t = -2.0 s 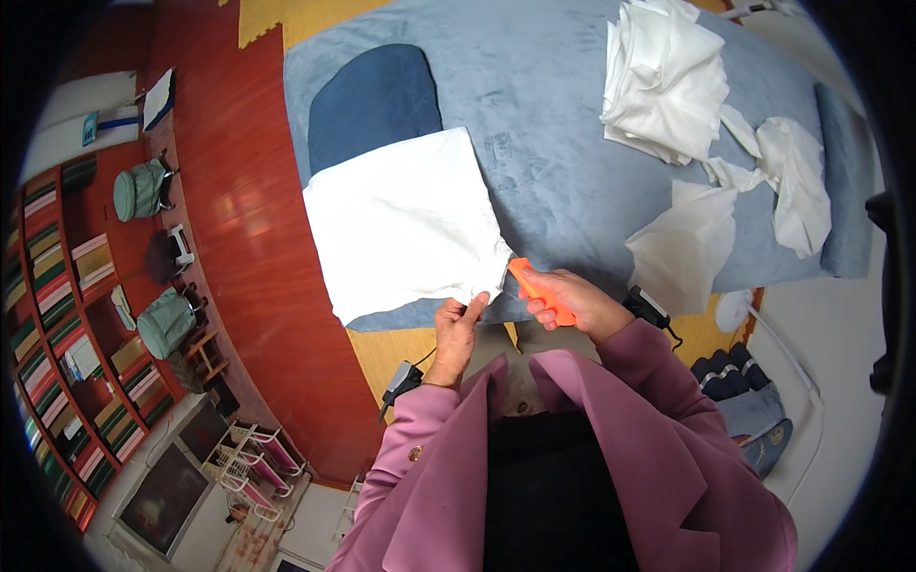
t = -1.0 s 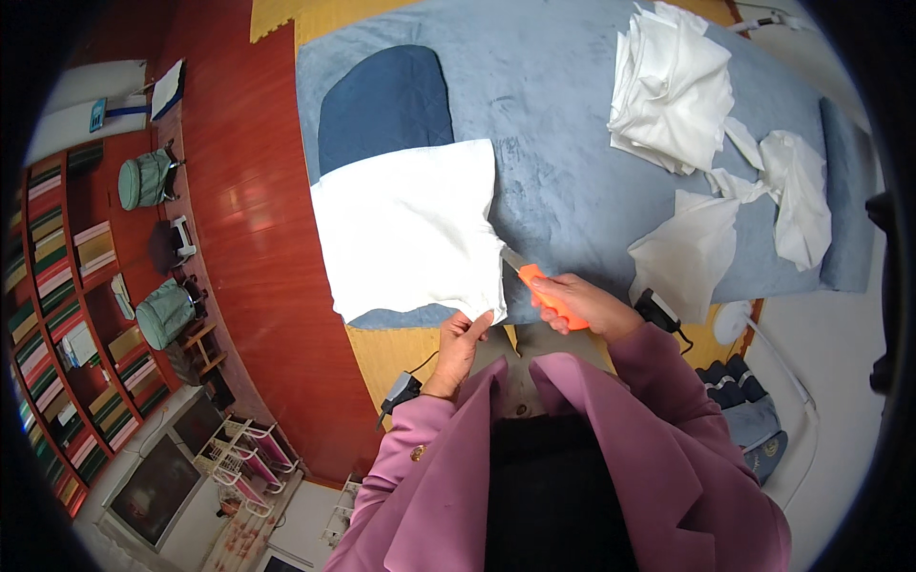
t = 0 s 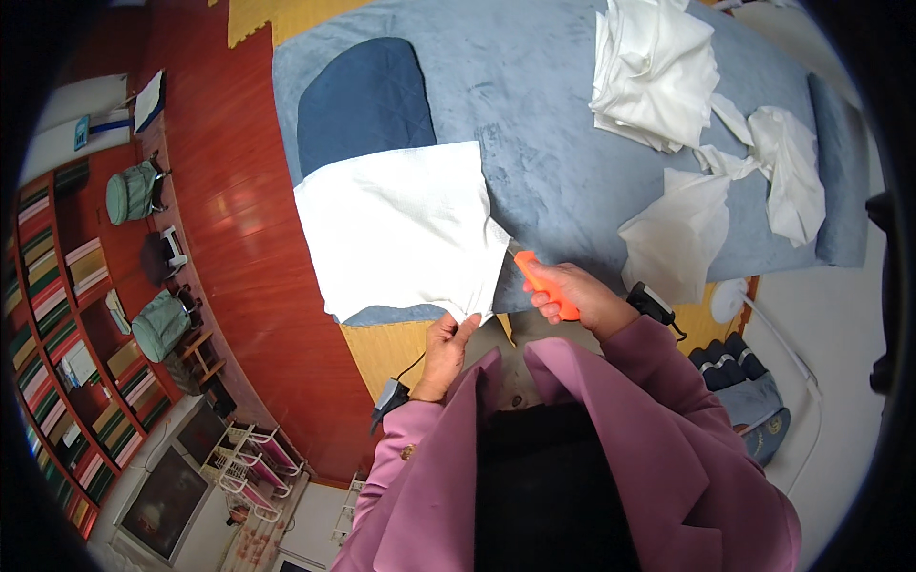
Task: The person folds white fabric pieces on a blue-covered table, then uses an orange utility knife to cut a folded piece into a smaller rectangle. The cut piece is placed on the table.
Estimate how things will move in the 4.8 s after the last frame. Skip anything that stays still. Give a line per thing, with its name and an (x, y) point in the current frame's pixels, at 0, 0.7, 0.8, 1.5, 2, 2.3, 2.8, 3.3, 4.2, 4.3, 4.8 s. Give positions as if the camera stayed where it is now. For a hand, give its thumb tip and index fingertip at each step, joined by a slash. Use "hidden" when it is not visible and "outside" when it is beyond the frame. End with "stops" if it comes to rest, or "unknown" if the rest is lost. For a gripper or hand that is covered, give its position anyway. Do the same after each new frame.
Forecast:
orange utility knife: (537, 275) (532, 281) (528, 286) (546, 284) (537, 284) (543, 300) (533, 306) (540, 295) (536, 296) (558, 303) (546, 307)
white fabric sheet: (398, 232) (401, 234) (400, 234) (404, 226) (401, 224) (407, 233) (411, 234) (414, 247) (417, 250) (416, 252) (422, 257)
left hand: (478, 317)/(481, 315) (474, 321)/(478, 322) (480, 321)/(483, 323) (505, 283)/(488, 276) (491, 258)/(483, 255) (489, 288)/(490, 279) (488, 282)/(487, 276) (487, 305)/(481, 308) (477, 348)/(479, 339) (467, 340)/(465, 336) (491, 365)/(489, 355)
right hand: (529, 259)/(529, 288) (530, 284)/(532, 304) (522, 285)/(524, 306) (546, 287)/(547, 308) (537, 288)/(539, 311) (549, 315)/(546, 338) (533, 304)/(522, 326) (537, 284)/(530, 311) (534, 291)/(526, 316) (559, 297)/(546, 323) (545, 302)/(530, 327)

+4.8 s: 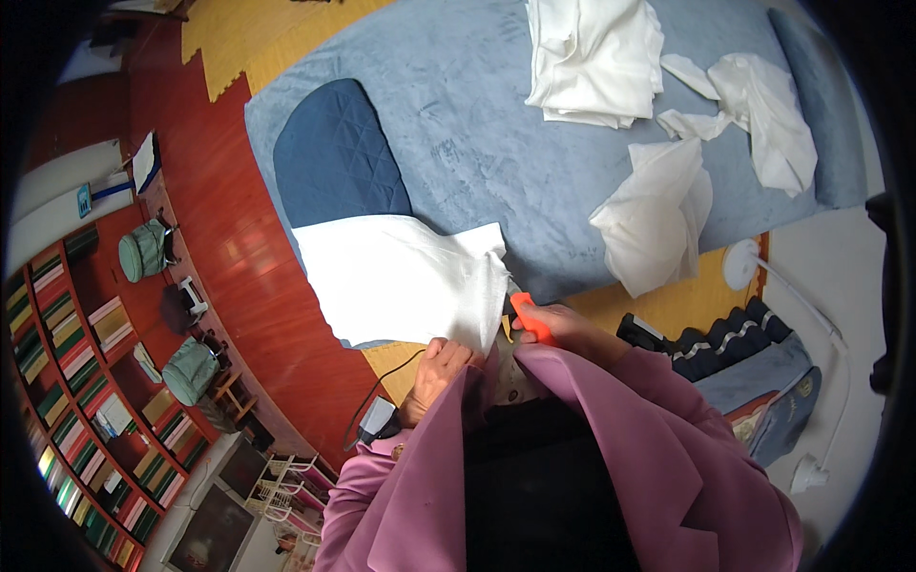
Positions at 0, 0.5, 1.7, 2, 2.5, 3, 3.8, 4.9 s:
orange utility knife: (525, 307) (527, 313) (534, 299) (532, 299) (540, 307) (550, 298) (532, 299) (547, 260)
left hand: (480, 371)/(476, 362) (502, 323)/(491, 306) (507, 278)/(496, 259) (497, 272)/(494, 260) (504, 289)/(504, 282) (503, 304)/(505, 302) (489, 315)/(493, 310) (532, 269)/(513, 252)
right hand: (521, 304)/(514, 330) (523, 309)/(517, 329) (527, 297)/(527, 312) (525, 299)/(524, 317) (535, 313)/(533, 328) (545, 295)/(546, 316) (528, 300)/(528, 320) (539, 252)/(540, 272)

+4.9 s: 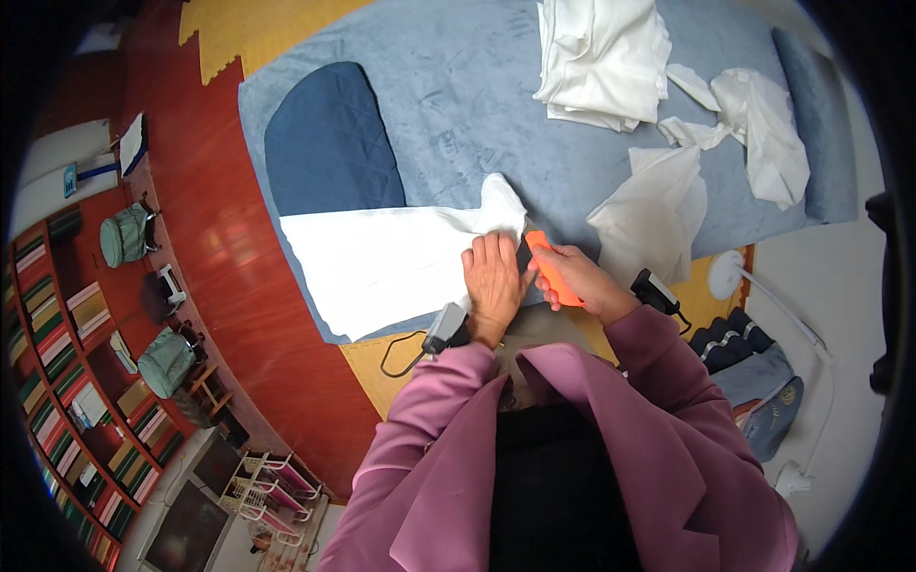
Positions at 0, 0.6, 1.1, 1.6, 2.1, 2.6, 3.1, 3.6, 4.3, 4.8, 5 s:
orange utility knife: (544, 257) (558, 273) (553, 284) (558, 283) (546, 292) (661, 220) (500, 151) stops
white fabric sheet: (396, 263) (401, 264) (394, 268) (382, 266) (383, 262) (362, 263) (368, 262) (421, 235) (402, 233) (366, 296) (299, 279)
left hand: (526, 267)/(508, 249) (514, 273)/(511, 269) (510, 270)/(507, 265) (471, 289)/(478, 275) (465, 289)/(481, 270) (389, 312)/(397, 297) (447, 267)/(436, 250) (380, 234)/(379, 221) (320, 259)/(316, 254) (255, 339)/(249, 334) (187, 345)/(172, 329)
right hand: (536, 249)/(535, 270) (550, 265)/(554, 288) (545, 279)/(547, 301) (563, 282)/(560, 311) (549, 298)/(551, 323) (656, 187)/(642, 206) (508, 165)/(527, 156) (528, 188)/(525, 182) (517, 164)/(516, 121) (525, 219)/(517, 208) (530, 176)/(521, 133)

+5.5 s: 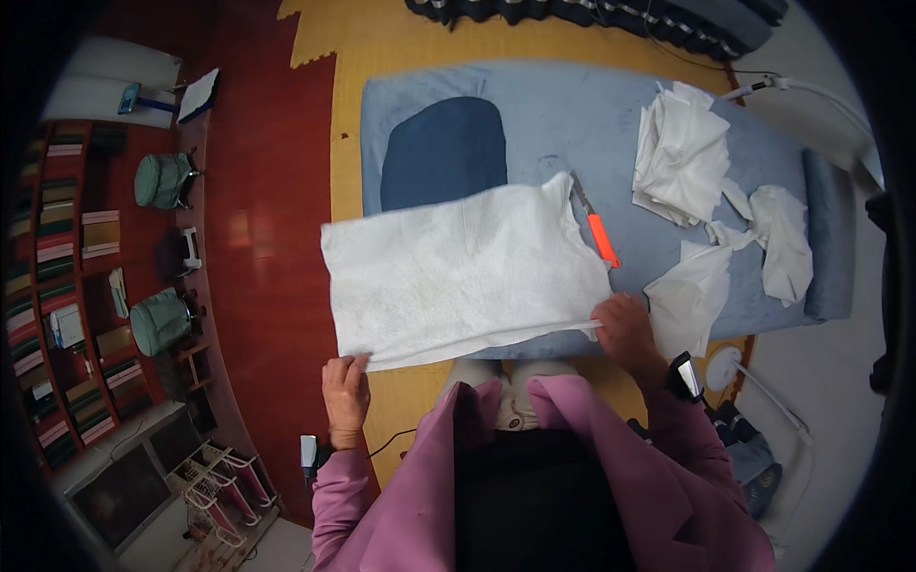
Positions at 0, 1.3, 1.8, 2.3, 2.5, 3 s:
white fabric sheet: (461, 279) (477, 279) (532, 259) (542, 277) (644, 222) (679, 162)
left hand: (359, 373)/(365, 356) (368, 317)/(369, 317) (532, 289)/(521, 278) (525, 305)/(520, 280) (622, 275)/(614, 253) (525, 286)/(523, 275)
right hand: (600, 327)/(597, 321) (467, 332)/(461, 291) (535, 295)/(533, 303) (562, 288)/(547, 277) (675, 224)/(671, 204) (683, 173)/(701, 154)

